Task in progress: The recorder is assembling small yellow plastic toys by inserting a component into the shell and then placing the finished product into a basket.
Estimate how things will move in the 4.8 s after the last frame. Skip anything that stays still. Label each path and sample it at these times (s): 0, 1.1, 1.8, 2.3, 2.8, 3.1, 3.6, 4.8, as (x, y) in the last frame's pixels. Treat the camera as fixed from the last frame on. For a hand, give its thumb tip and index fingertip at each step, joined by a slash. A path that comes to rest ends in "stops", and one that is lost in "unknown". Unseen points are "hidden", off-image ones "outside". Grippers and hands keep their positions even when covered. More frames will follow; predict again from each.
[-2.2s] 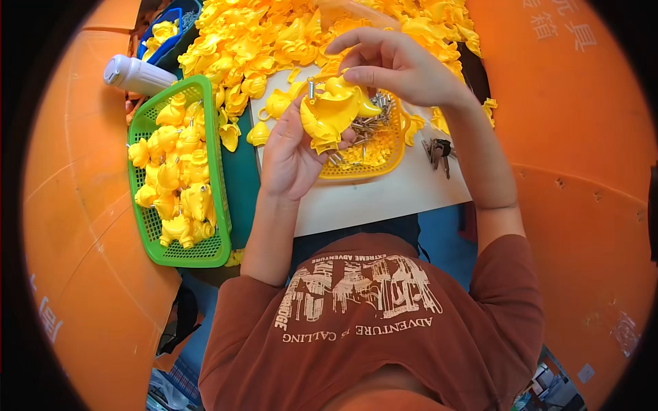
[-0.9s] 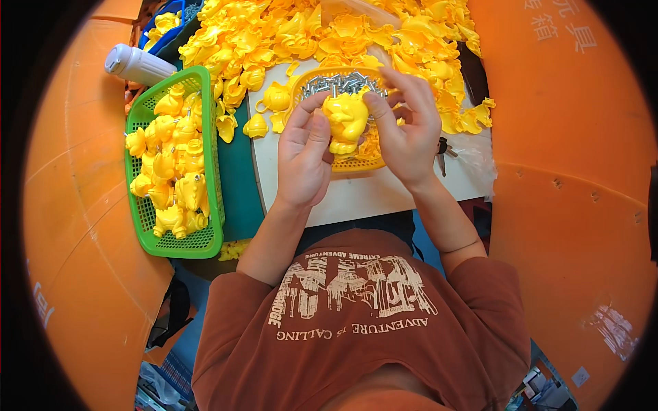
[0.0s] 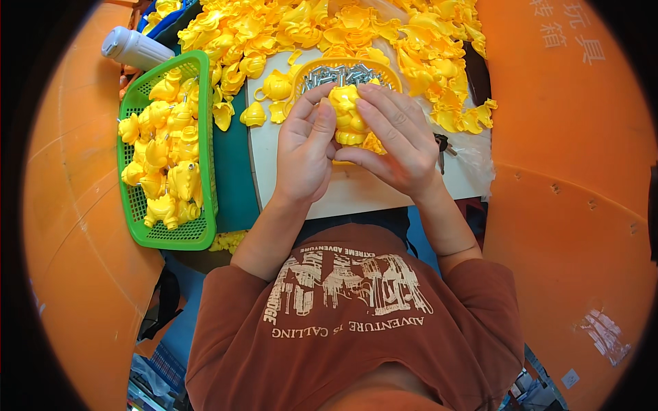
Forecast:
yellow plastic toy with metal pin: (347, 114) (357, 125) (349, 125) (354, 128) (357, 129) (357, 130) (358, 131) (354, 135)
left hand: (323, 104)/(336, 86) (352, 143)/(341, 95) (343, 131)/(340, 96) (346, 145)/(341, 99) (359, 164)/(337, 104) (363, 167)/(337, 107) (354, 158)/(338, 99) (339, 156)/(339, 105)
right hand: (345, 152)/(362, 101) (361, 163)/(365, 101) (356, 152)/(360, 97) (357, 163)/(363, 116) (390, 116)/(385, 88) (388, 108)/(381, 93) (386, 103)/(368, 93) (385, 119)/(376, 110)

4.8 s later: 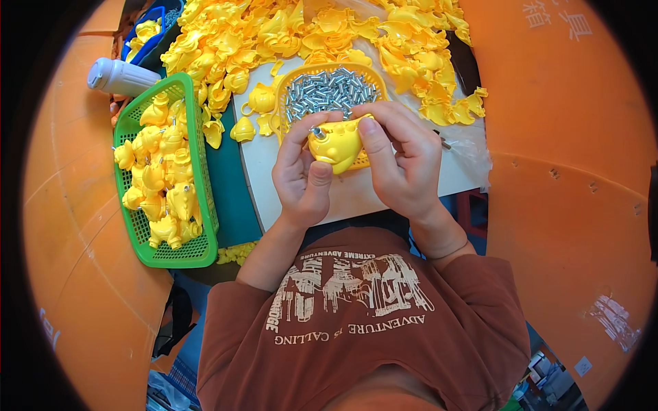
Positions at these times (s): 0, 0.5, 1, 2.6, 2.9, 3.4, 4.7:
yellow plastic toy with metal pin: (337, 144) (339, 146) (340, 135) (322, 130) (333, 139) (336, 123) (343, 144)
left hand: (323, 167)/(320, 114) (344, 183)/(317, 124) (348, 169)/(319, 110) (324, 144)/(309, 103) (333, 158)/(320, 111) (340, 138)/(327, 96) (351, 177)/(322, 108)
right hand: (367, 123)/(358, 115) (369, 119)/(365, 102) (371, 102)/(364, 89) (331, 164)/(336, 104) (361, 122)/(345, 102) (365, 97)/(349, 86) (358, 143)/(351, 111)

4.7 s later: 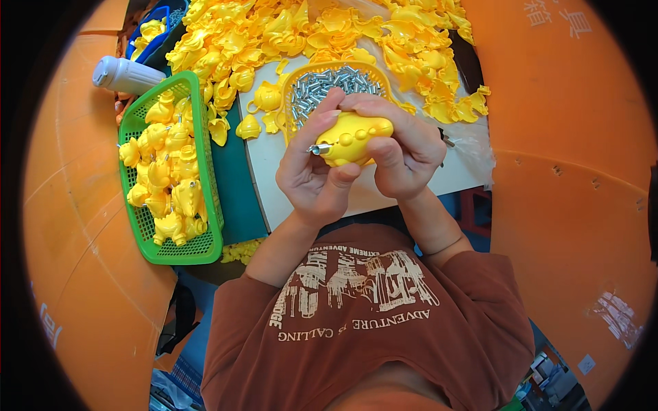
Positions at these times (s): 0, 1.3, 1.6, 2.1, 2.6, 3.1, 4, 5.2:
yellow plastic toy with metal pin: (350, 139) (349, 134) (345, 118) (354, 105) (372, 124) (367, 120) (381, 128) (386, 130)
left hand: (358, 171)/(329, 104) (363, 154)/(346, 104) (365, 138)/(339, 92) (360, 140)/(335, 85) (386, 155)/(353, 103) (374, 136)/(356, 99) (382, 152)/(375, 103) (390, 152)/(370, 105)
right hand: (364, 138)/(358, 107) (361, 152)/(349, 122) (369, 106)/(355, 79) (388, 88)/(365, 77) (403, 71)/(360, 96) (382, 74)/(354, 100) (433, 73)/(375, 107) (410, 61)/(378, 109)

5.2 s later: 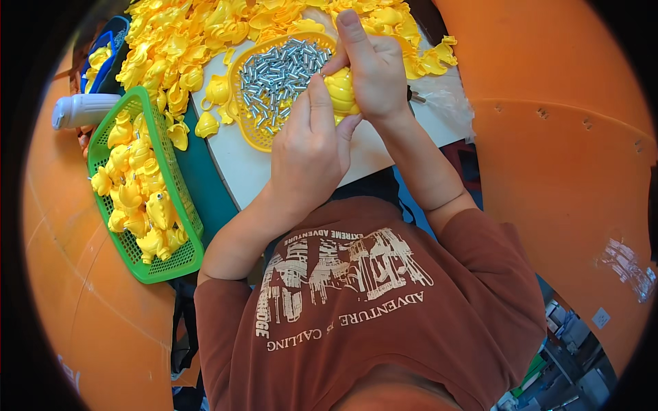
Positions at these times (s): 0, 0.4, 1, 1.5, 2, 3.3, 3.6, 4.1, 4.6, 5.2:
yellow plastic toy with metal pin: (340, 95) (322, 81) (309, 89) (303, 90) (288, 85) (277, 94) (265, 92) (285, 93) (281, 97) (276, 95)
left hand: (352, 117)/(318, 71) (345, 116)/(297, 62) (309, 91)/(286, 68) (303, 94)/(293, 62) (291, 93)/(280, 69) (286, 104)/(267, 75) (293, 97)/(265, 61) (283, 118)/(267, 67) (287, 131)/(264, 67) (303, 128)/(252, 69)
right hand: (351, 15)/(328, 74) (361, 32)/(314, 46) (326, 108)/(308, 52) (321, 96)/(292, 56) (307, 106)/(269, 60) (299, 115)/(268, 70) (292, 111)/(268, 64) (301, 115)/(274, 68) (301, 119)/(281, 71) (324, 87)/(302, 61)

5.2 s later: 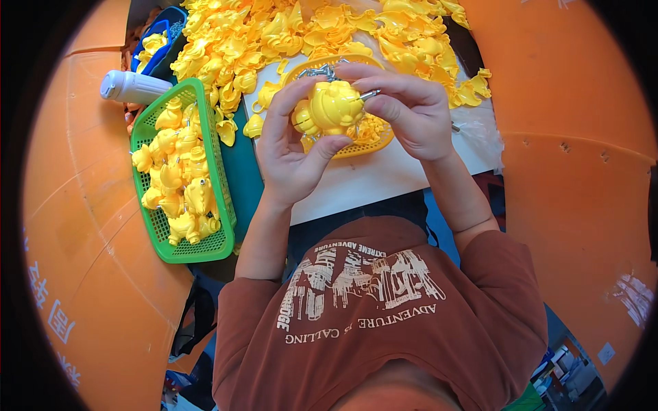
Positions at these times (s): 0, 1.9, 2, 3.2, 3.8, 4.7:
yellow plastic toy with metal pin: (330, 108) (372, 116) (373, 116) (349, 120) (337, 110) (364, 106)
left hand: (349, 141)/(311, 82) (373, 162)/(368, 87) (378, 164)/(370, 87) (357, 155)/(353, 87) (350, 136)/(339, 79) (377, 143)/(347, 84)
right hand: (372, 107)/(355, 82) (371, 150)/(381, 144) (373, 149)/(384, 144) (360, 141)/(369, 122) (365, 114)/(365, 70) (401, 83)/(371, 61)

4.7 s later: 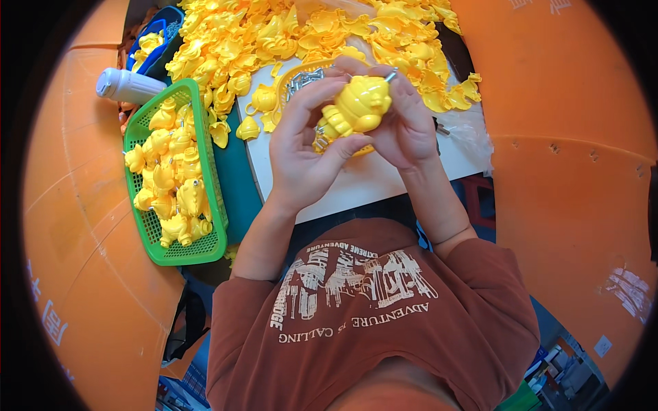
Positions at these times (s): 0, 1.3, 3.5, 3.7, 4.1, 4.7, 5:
yellow plastic toy with metal pin: (356, 107) (334, 100) (348, 106) (342, 100) (326, 91) (326, 112) (320, 118)
left hand: (368, 143)/(340, 85) (343, 120)/(318, 81) (340, 95)/(328, 90) (332, 87)/(328, 81) (302, 74)/(315, 72) (327, 117)/(319, 81) (332, 136)/(318, 90)
right hand: (392, 84)/(363, 63) (372, 78)/(320, 68) (372, 147)/(333, 71) (368, 139)/(333, 63) (345, 124)/(318, 58) (348, 105)/(324, 74) (342, 122)/(320, 87)

